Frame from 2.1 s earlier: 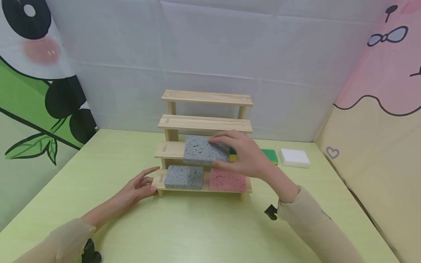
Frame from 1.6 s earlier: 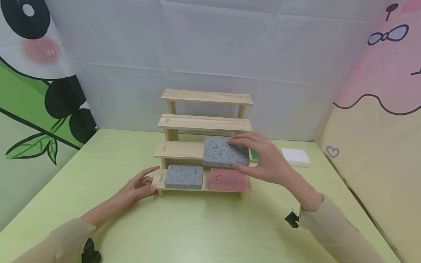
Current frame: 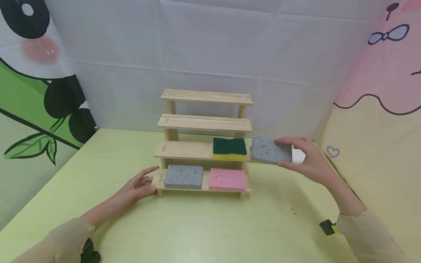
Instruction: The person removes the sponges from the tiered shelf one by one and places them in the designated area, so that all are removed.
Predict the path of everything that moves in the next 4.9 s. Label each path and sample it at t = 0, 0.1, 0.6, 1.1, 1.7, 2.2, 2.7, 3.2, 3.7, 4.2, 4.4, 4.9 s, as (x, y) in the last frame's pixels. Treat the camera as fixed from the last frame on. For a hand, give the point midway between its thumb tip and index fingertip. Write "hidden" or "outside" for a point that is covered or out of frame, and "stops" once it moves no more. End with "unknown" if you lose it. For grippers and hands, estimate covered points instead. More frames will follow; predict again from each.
gray speckled sponge: (272, 150) (273, 149) (275, 152) (272, 159) (269, 165) (267, 170) (266, 173) stops
right hand: (271, 153) (272, 153) (273, 155) (270, 160) (266, 166) (264, 168) (262, 173) (261, 173) (261, 173) (261, 172) (261, 170) (261, 159)

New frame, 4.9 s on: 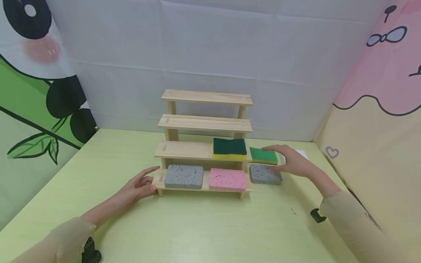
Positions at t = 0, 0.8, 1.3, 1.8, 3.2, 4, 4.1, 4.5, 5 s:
dark green and yellow sponge: (230, 149) (230, 149) (230, 149) (230, 149) (230, 149) (232, 151) (233, 151) (236, 150) (242, 149)
right hand: (260, 159) (246, 150) (237, 147) (233, 147) (232, 151) (235, 152) (235, 152) (238, 151) (245, 150)

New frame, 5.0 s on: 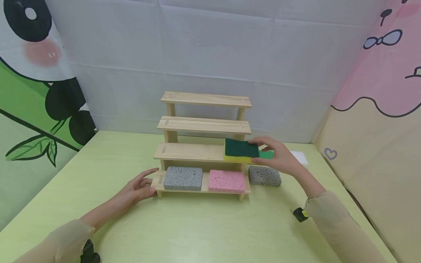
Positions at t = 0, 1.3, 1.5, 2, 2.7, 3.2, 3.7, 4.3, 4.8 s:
dark green and yellow sponge: (241, 150) (270, 153) (274, 155) (285, 161) (298, 167) (299, 173) (300, 177) stops
right hand: (244, 152) (272, 154) (277, 155) (287, 160) (300, 165) (302, 171) (302, 176) (302, 177) (301, 171)

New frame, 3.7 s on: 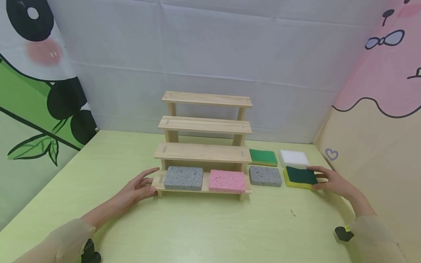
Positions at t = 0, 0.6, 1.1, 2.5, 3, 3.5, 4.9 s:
right hand: (302, 177) (303, 177) (301, 171) (252, 157) (242, 157) (234, 156) (200, 167)

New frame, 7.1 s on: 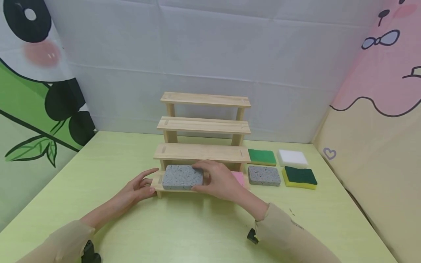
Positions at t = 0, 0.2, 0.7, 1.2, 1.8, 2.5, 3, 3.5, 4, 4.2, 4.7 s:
gray speckled sponge: (183, 177) (185, 177) (197, 176) (208, 178) (224, 175) (258, 176) (267, 180) (271, 191) (270, 200) stops
right hand: (187, 176) (189, 177) (200, 177) (212, 180) (228, 177) (260, 177) (269, 181) (272, 191) (272, 198) (271, 200) (271, 202)

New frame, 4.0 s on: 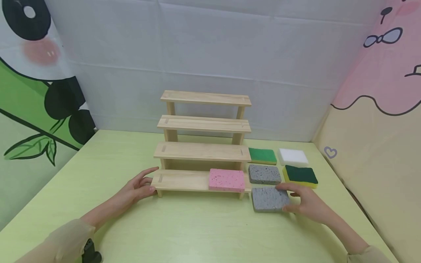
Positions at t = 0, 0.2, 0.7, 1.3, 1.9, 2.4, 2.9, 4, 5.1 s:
right hand: (273, 198) (272, 199) (272, 201) (271, 201) (272, 201) (266, 194) (257, 185) (233, 181) (238, 181)

